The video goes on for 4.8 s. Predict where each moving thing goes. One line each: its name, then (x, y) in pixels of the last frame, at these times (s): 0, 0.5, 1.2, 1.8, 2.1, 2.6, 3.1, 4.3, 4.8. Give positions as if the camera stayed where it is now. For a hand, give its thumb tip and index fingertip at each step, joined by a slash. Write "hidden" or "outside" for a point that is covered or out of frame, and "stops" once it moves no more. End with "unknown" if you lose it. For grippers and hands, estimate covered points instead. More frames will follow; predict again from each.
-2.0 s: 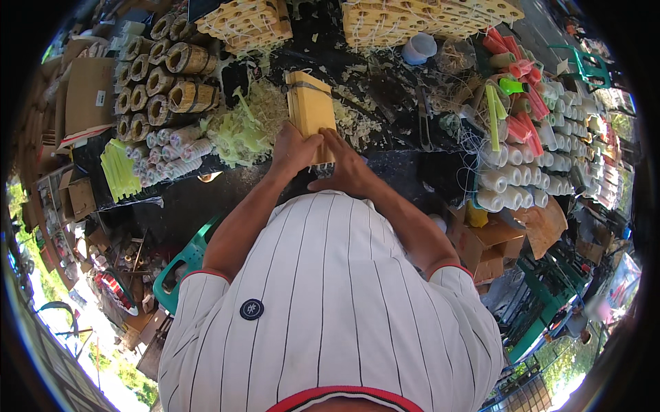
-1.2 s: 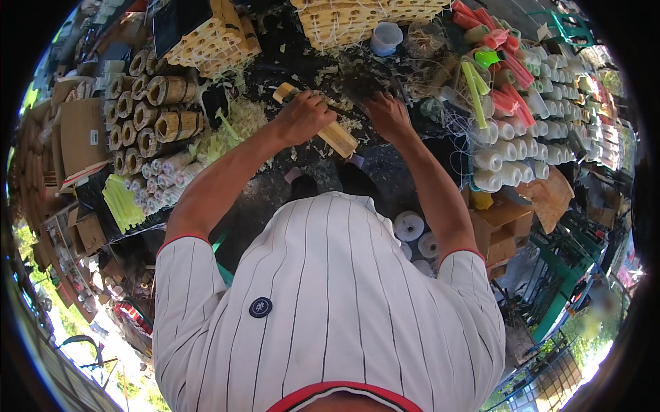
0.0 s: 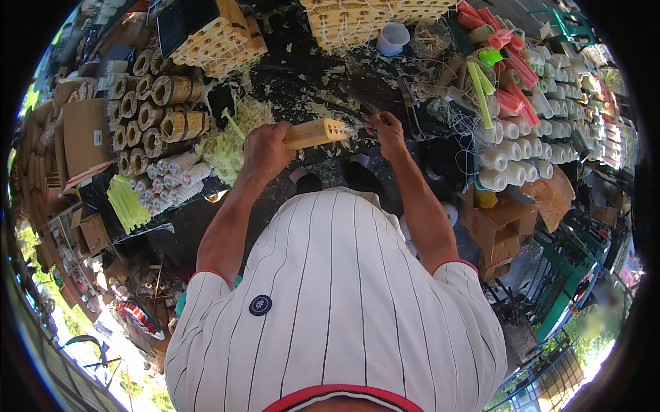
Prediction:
wooden candle mold with black straps: (299, 136) (278, 136) (329, 131) (334, 133) (332, 137) (337, 135) (340, 129) (304, 116) (270, 126)
left hand: (289, 150)/(285, 130) (267, 154)/(258, 137) (317, 141)/(315, 127) (330, 144)/(333, 126) (338, 141)/(341, 129) (340, 136)/(342, 127) (331, 142)/(327, 120) (299, 129)/(294, 116) (292, 140)/(294, 130)
right hand: (371, 115)/(370, 117) (355, 107)/(350, 112) (371, 114)/(370, 116) (396, 121)/(394, 121) (378, 123)/(378, 121) (415, 107)/(415, 103) (375, 145)/(388, 131) (307, 121)/(317, 138) (294, 124)/(298, 143)

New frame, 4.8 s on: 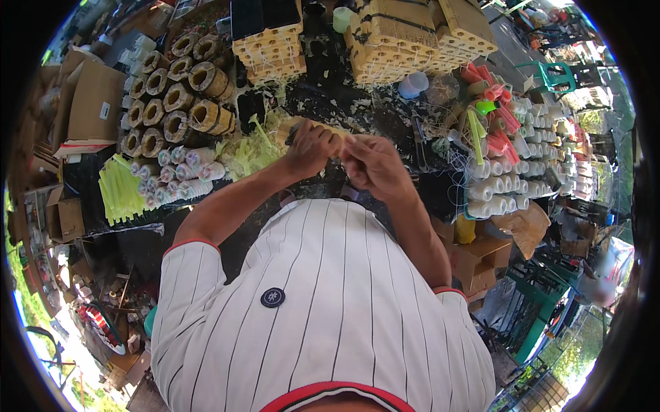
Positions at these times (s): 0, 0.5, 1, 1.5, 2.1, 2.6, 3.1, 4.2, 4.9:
wooden candle mold with black straps: (315, 136) (374, 106) (416, 13) (414, 23) (408, 16) stops
flat metal scraper: (396, 125) (396, 125) (396, 125) (396, 125) (394, 110) (330, 118) (354, 104) (318, 87) (341, 91)
left hand: (328, 154)/(333, 144) (329, 89)/(329, 65) outside/(395, 6) outside/(361, 3) (286, 185)/(273, 167) (286, 176)/(268, 151) (289, 170)/(277, 144) (288, 108)/(276, 103) (296, 113)/(290, 109)
right hand: (353, 133)/(349, 152) (401, 122)/(386, 117) (428, 7)/(426, 17) (420, 94)/(428, 89) (392, 114)/(393, 112) (339, 131)/(339, 121) (357, 113)/(357, 114) (321, 98)/(323, 97) (341, 100)/(344, 99)

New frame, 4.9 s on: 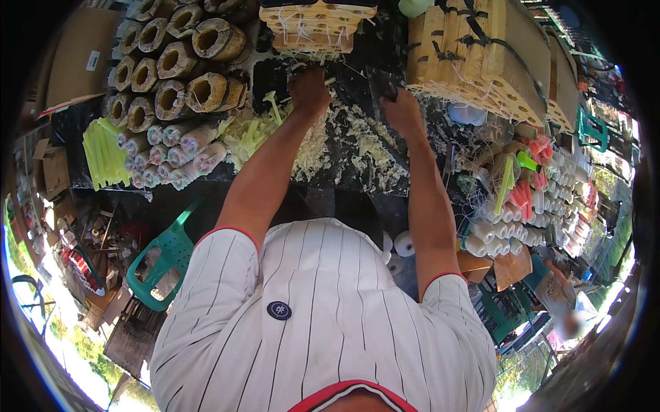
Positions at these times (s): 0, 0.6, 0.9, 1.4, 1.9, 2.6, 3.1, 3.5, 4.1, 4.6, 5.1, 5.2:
flat metal scraper: (384, 87) (336, 65) (320, 91) (325, 92) (325, 102) (323, 85) (349, 99) (357, 106) (316, 79) (298, 108) (302, 97) (288, 81)
left hand: (321, 92)/(315, 84) (299, 71)/(281, 51) (294, 91)/(288, 74) (301, 72)/(294, 66) (296, 74)/(288, 60) (298, 58)/(291, 57) (305, 58)/(289, 55) (303, 52)/(282, 54) (286, 107)/(277, 106) (284, 141)/(270, 126) (295, 152)/(264, 130) (285, 142)/(248, 126)
right hand: (381, 97)/(384, 95) (337, 81)/(338, 77) (332, 93)/(331, 88) (336, 96)/(335, 88) (339, 110)/(335, 100) (320, 68)/(333, 69) (344, 90)/(350, 87) (353, 98)/(362, 92) (298, 92)/(303, 73) (289, 132)/(286, 110) (289, 119)/(291, 97) (281, 108)/(282, 90)

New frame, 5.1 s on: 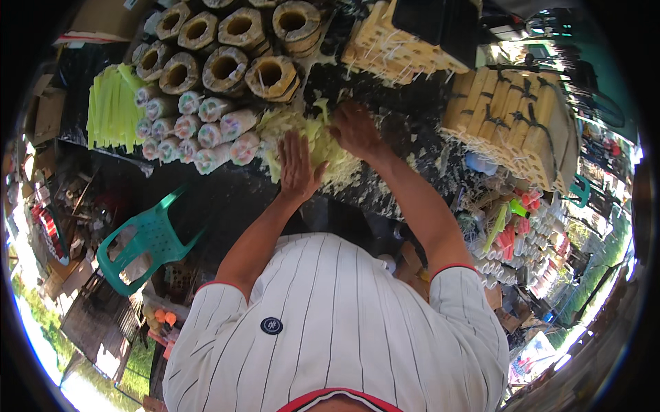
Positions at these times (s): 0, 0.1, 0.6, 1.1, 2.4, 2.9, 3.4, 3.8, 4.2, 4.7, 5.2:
flat metal scraper: (349, 111) (342, 92) (351, 108) (314, 113) (341, 132) (340, 126) (393, 132) (430, 145) (398, 147) (411, 196) (425, 193)
pile of yellow-green wax shavings: (315, 146) (321, 146) (324, 146) (315, 155) (338, 164) (334, 162) (335, 156) (343, 149) (343, 149) (343, 149) (356, 155)
left hand: (325, 163)/(302, 133) (321, 150)/(291, 124) (327, 142)/(292, 119) (307, 166)/(275, 147) (342, 175)/(315, 144) (307, 154)/(305, 147) (321, 188)/(303, 146) (324, 175)/(312, 135) (343, 195)/(355, 174) (378, 197)/(392, 178) (374, 159)/(379, 147)
right hand: (329, 128)/(336, 108) (326, 116)/(332, 99) (337, 114)/(340, 109) (302, 139)/(302, 124) (334, 149)/(328, 132) (339, 129)/(332, 118) (377, 148)/(394, 128) (425, 159)/(439, 149) (392, 157)/(400, 155) (398, 205)/(403, 204) (423, 191)/(427, 187)

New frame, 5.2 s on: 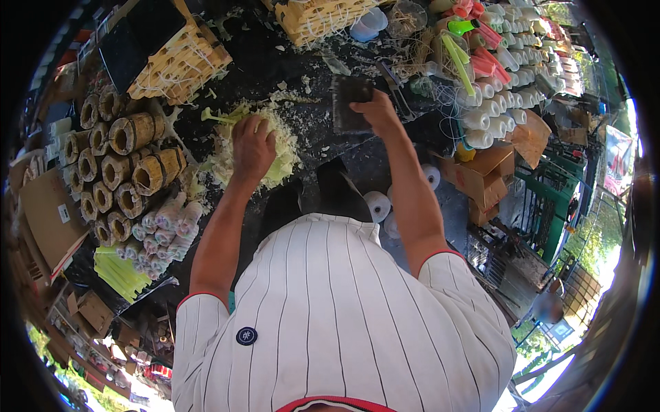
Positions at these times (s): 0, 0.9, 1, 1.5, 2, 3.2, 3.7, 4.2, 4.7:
flat metal scraper: (353, 104) (342, 70) (340, 66) (353, 89) (347, 84) (382, 127) (377, 129) (395, 119) (338, 86)
knife: (395, 88) (395, 88) (395, 88) (395, 88) (395, 88) (398, 92) (396, 90) (381, 55) (387, 55)
left hand: (274, 131)/(268, 119) (325, 72)/(331, 54) (326, 70)/(330, 55) (327, 76)/(332, 60) (319, 78)/(324, 72) (375, 84)/(382, 76) (368, 82)/(380, 71) (360, 54)/(362, 45) (362, 54)/(369, 44)
right hand: (347, 105)/(350, 97) (337, 80)/(341, 77) (336, 77)/(340, 76) (354, 78)/(356, 79) (343, 76)/(347, 79) (384, 120)/(381, 112) (381, 125)/(379, 114) (397, 126)/(397, 124) (331, 101)/(334, 95)

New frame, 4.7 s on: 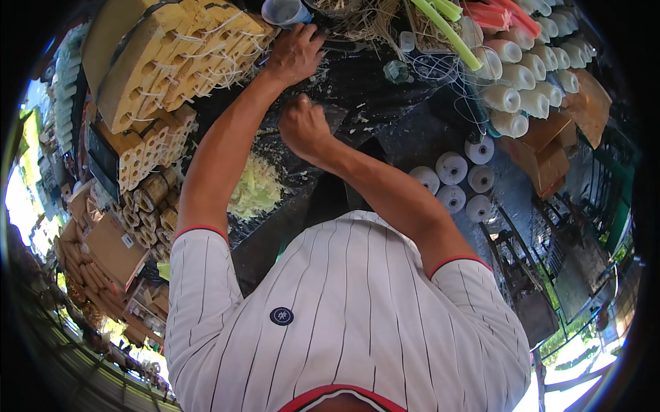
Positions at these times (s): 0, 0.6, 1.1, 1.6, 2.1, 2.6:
flat metal scraper: (299, 101) (290, 136) (239, 134) (277, 135) (304, 127) (328, 130)
knife: (338, 45) (323, 44) (323, 44) hidden hidden hidden
left hand: (318, 50)/(322, 34) (247, 102)/(245, 88) (252, 220)/(239, 213) (267, 239)/(258, 232) (321, 278)/(319, 278) (335, 277)/(333, 276)
right hand: (295, 122)/(298, 112) (267, 141)/(269, 127) (246, 142)/(246, 131) (280, 142)/(283, 132) (288, 127)/(298, 120) (301, 122)/(306, 110)

